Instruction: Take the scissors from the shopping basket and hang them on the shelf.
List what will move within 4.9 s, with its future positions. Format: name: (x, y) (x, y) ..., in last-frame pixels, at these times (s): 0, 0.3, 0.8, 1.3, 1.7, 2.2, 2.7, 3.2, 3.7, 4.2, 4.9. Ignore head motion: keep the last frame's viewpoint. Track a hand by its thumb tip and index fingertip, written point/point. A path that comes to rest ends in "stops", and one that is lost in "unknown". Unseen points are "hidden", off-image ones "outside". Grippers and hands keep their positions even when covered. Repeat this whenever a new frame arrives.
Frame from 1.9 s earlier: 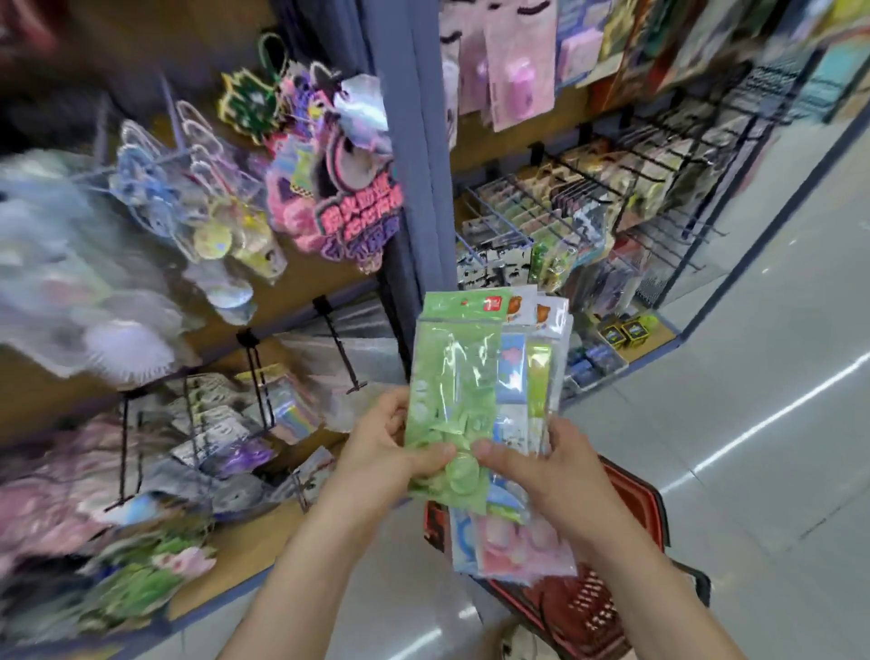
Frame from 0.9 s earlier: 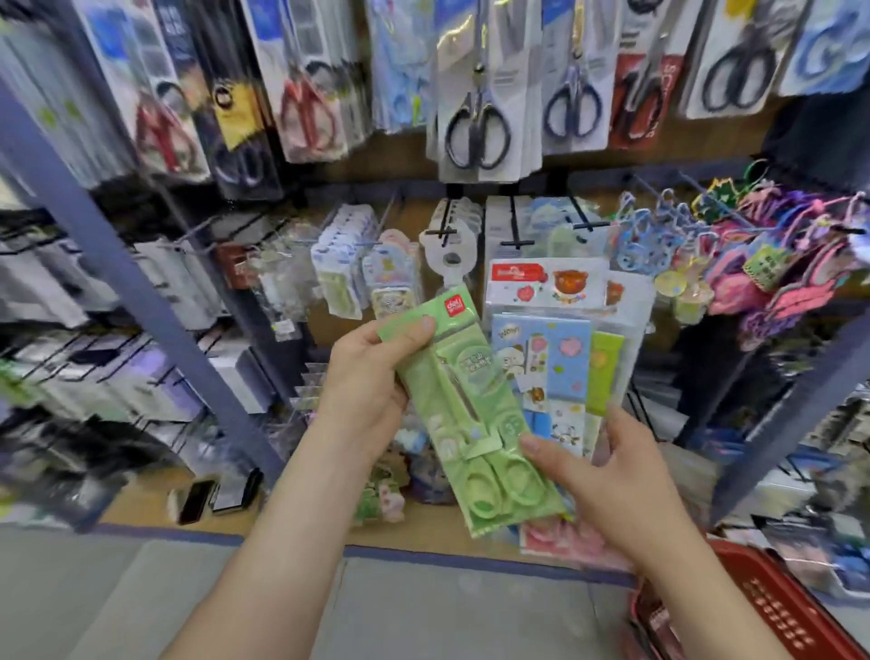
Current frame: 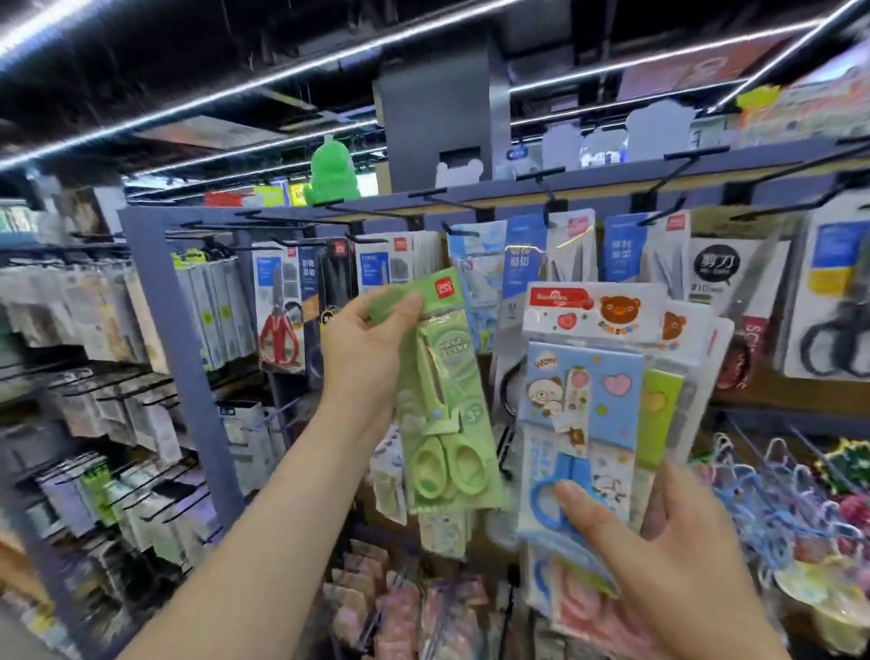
pale green scissors pack: (443, 395) (449, 297) (432, 296) (430, 293) (428, 295) (469, 292) (431, 238) (431, 238) hidden hidden hidden
blue cartoon scissors pack: (578, 429) (542, 362) (466, 357) (464, 353) (459, 344) (497, 355) (462, 357) (447, 349) (442, 310) (449, 305) (438, 302)
lime green cartoon scissors pack: (658, 422) (609, 351) (509, 350) (500, 346) (493, 337) (533, 344) (504, 351) (487, 340) (483, 312) (488, 305) (490, 327)
pink scissors pack: (594, 599) (546, 513) (486, 486) (479, 474) (477, 465) (522, 468) (489, 480) (455, 466) (458, 429) (458, 424) (488, 435)
blue cartoon scissors pack: (537, 578) (499, 499) (435, 483) (435, 469) (434, 461) (484, 465) (444, 474) (403, 461) (410, 422) (408, 417) (451, 423)
left hand: (417, 295)/(415, 290) (442, 215)/(431, 208) (441, 226)/(450, 233) (450, 214)/(451, 221) (439, 234)/(437, 209) (445, 269)/(456, 229) (445, 266)/(460, 269) (445, 259)/(438, 259) (437, 223)/(438, 224) (442, 212)/(448, 223) (429, 304)/(426, 264)
right hand: (567, 505)/(581, 422) (521, 436)/(540, 360) (452, 400)/(466, 387) (452, 390)/(463, 382) (449, 375)/(462, 374) (491, 395)/(502, 374) (457, 407)/(477, 381) (463, 368)/(451, 361) (465, 327)/(455, 329) (469, 305)/(465, 338) (500, 329)/(507, 365)

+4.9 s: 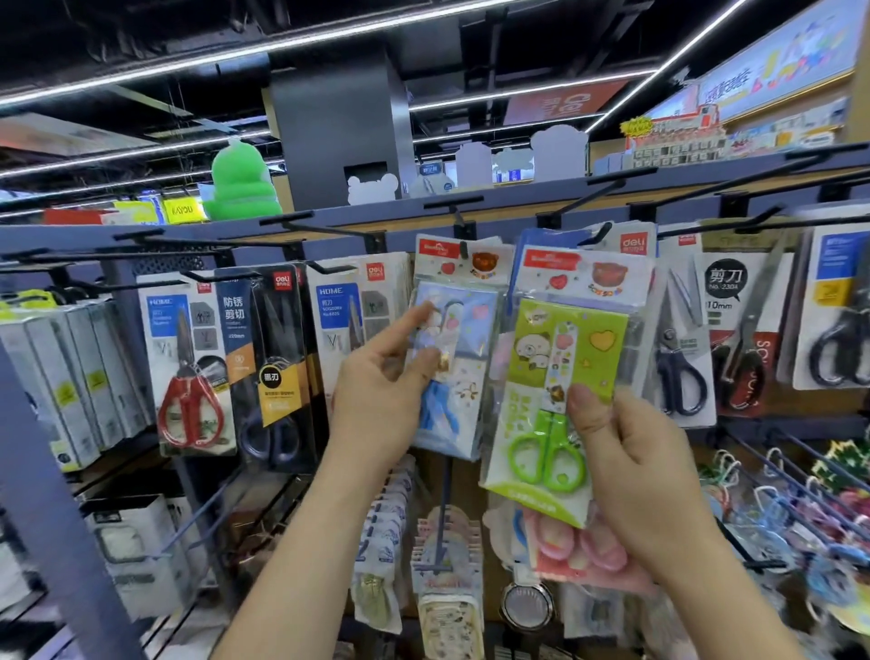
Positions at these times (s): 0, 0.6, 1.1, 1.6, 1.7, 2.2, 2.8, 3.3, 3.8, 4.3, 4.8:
blue cartoon scissors pack: (453, 350) (475, 318) (473, 256) hidden hidden hidden hidden hidden hidden hidden hidden
lime green cartoon scissors pack: (560, 388) (553, 414) (508, 413) (479, 365) (476, 367) (450, 358) (472, 330) (474, 297) (474, 297) hidden hidden
pink scissors pack: (582, 547) (601, 580) (570, 590) (547, 519) (543, 521) (537, 492) (591, 481) (546, 479) (505, 398) (487, 369) (476, 368)
blue cartoon scissors pack: (518, 533) (528, 575) (492, 606) (471, 573) (465, 576) (468, 571) (526, 531) (493, 560) (482, 553) (481, 521) (519, 487)
red-handled scissors pack: hidden hidden hidden hidden hidden (544, 331) (623, 333) (583, 338) (596, 310) (591, 311) (603, 310)
left hand: (438, 352)/(433, 299) (457, 290)/(466, 268) (486, 284)/(486, 283) (465, 240)/(466, 253) (459, 242)/(465, 260) (439, 332)/(433, 295) (443, 326)/(442, 276) (534, 381)/(506, 325) (476, 271)/(474, 275) (458, 232)/(466, 248) (452, 343)/(450, 294)
right hand: (583, 391)/(563, 428) (567, 402)/(541, 441) (525, 400)/(494, 441) (516, 399)/(484, 396) (512, 396)/(481, 402) (515, 403)/(512, 463) (597, 397)/(589, 448) (555, 417)/(534, 452) (530, 365)/(506, 399) (530, 339)/(523, 399) (560, 347)/(538, 405)

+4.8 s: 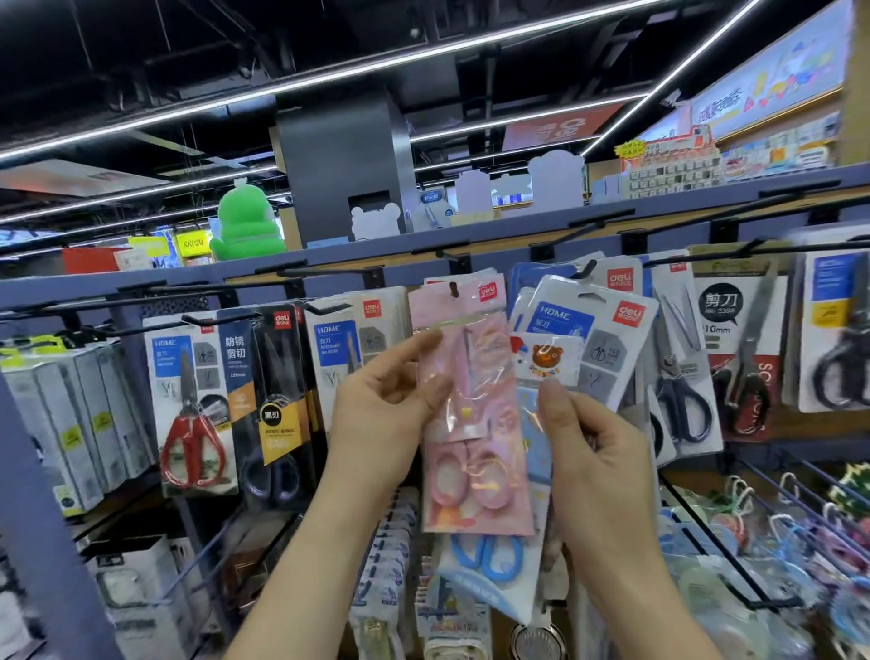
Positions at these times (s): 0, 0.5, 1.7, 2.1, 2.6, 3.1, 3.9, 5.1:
pink scissors pack: (470, 406) (463, 364) hidden hidden hidden hidden hidden hidden
blue cartoon scissors pack: (514, 531) (573, 490) (466, 393) (464, 396) (470, 394) (464, 361) stops
red-handled scissors pack: (591, 347) (654, 362) (567, 437) (565, 436) (553, 440) (623, 439) (544, 475) (286, 435)
red-handled scissors pack: hidden hidden hidden hidden hidden hidden (631, 563) (380, 641)
left hand: (446, 380)/(442, 332) (445, 344)/(444, 295) (459, 271)/(458, 271) (449, 278)/(457, 283) (459, 376)/(432, 308) (440, 370)/(440, 297) (469, 345)/(474, 338) (308, 305)/(313, 312)
right hand: (550, 385)/(532, 444) (616, 416)/(596, 448) (509, 452)/(508, 465) (511, 452)/(509, 476) (506, 447)/(502, 464) (591, 455)/(602, 397) (598, 500)/(591, 408) (344, 545)/(340, 543)

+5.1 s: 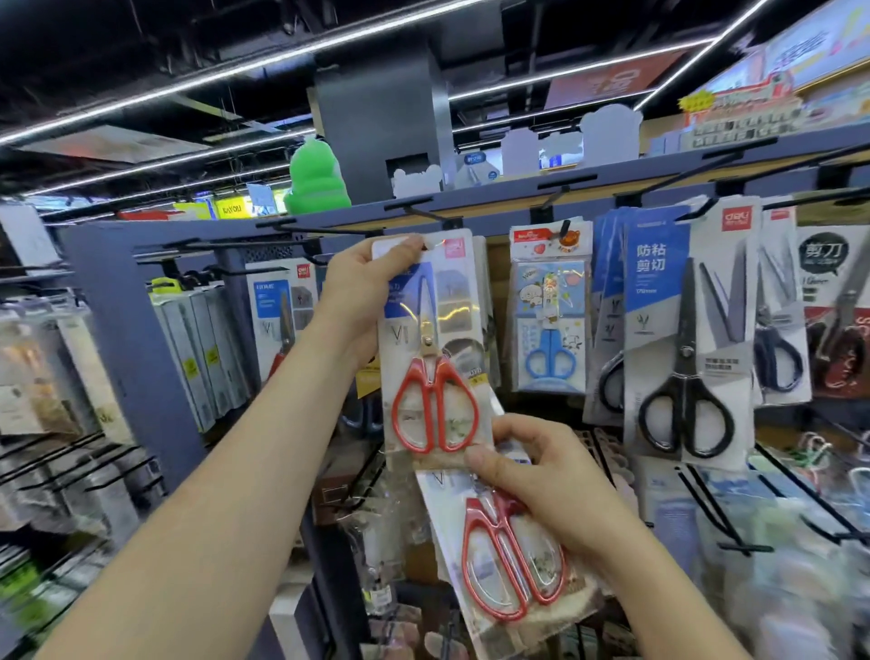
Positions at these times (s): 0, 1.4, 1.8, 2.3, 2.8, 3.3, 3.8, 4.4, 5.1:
red-handled scissors pack: (432, 348) (489, 299) (489, 299) (489, 299) (489, 299) hidden hidden hidden hidden
red-handled scissors pack: (503, 531) (563, 482) (472, 402) (432, 339) (437, 349) (445, 334) (446, 332) hidden hidden
left hand: (419, 244)/(423, 250) (457, 333)/(462, 329) (453, 303)/(440, 303) (435, 231)/(431, 240) (409, 241)/(419, 246) (426, 319)/(394, 259) (423, 346)/(402, 303) (655, 649)/(673, 643) outside
right hand: (464, 454)/(460, 452) (558, 455)/(550, 425) (493, 474)/(495, 456) (448, 406)/(440, 405) (453, 404)/(443, 402) (457, 394)/(489, 323) (477, 424)/(494, 372) outside unknown

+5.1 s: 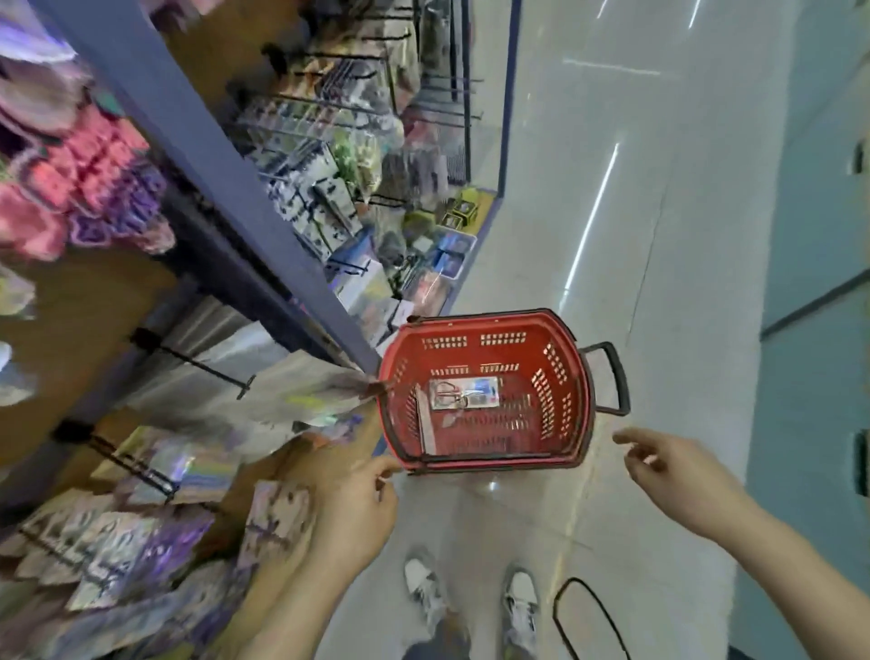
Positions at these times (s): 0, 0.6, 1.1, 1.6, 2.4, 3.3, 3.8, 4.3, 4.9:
large red-handled scissors pack: (465, 393) (465, 393) (465, 393) (465, 393) (471, 404) (463, 374) (423, 246) (10, 372) hidden
large red-handled scissors pack: (426, 422) (431, 385) (431, 393) (470, 386) (503, 408) (502, 371) (475, 303) (284, 464) hidden
left hand: (383, 487)/(404, 469) (438, 409)/(434, 396) (429, 411)/(425, 389) (468, 401)/(475, 389) (457, 419)/(448, 393) (452, 390)/(449, 378) (435, 269)/(424, 255) outside unknown
right hand: (629, 462)/(606, 447) (494, 392)/(504, 386) (477, 397)/(503, 384) (480, 376)/(469, 388) (519, 395)/(517, 394) (513, 364)/(500, 356) (445, 244)/(446, 241) (133, 304)/(140, 320) unknown

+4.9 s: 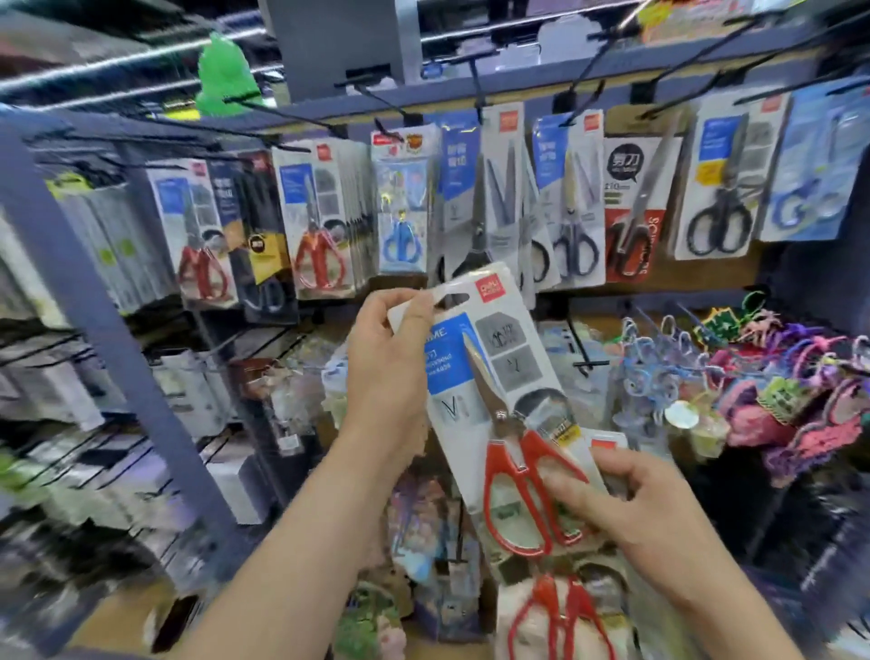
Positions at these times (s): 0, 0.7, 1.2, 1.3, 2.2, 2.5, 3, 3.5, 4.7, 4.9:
large red-handled scissors pack: (496, 415) (528, 303) (666, 262) (706, 247) (567, 309) (558, 345) (545, 410) (402, 427) hidden hidden
large red-handled scissors pack: (560, 592) (573, 447) (691, 390) (722, 375) (780, 323) (716, 335) (638, 329) (467, 340) (337, 298) (344, 298)
red-handled scissors pack: hidden hidden hidden hidden (739, 235) (638, 293) (531, 295) (373, 306) (287, 238) (293, 235)
left hand: (426, 295)/(426, 301) (491, 189)/(496, 176) (634, 125)/(635, 159) (623, 129)/(653, 157) (567, 212)/(624, 200) (620, 192)/(619, 215) (499, 203)/(502, 218) (325, 208)/(344, 217) (272, 145)/(284, 146) (279, 164)/(263, 132)
right hand: (536, 483)/(537, 484) (559, 317)/(598, 375) (705, 262)/(709, 323) (741, 259)/(757, 312) (775, 180)/(822, 103) (656, 240)/(661, 186) (605, 237)/(602, 221) (411, 238)/(406, 269) (302, 186)/(343, 226) (310, 186)/(352, 230)

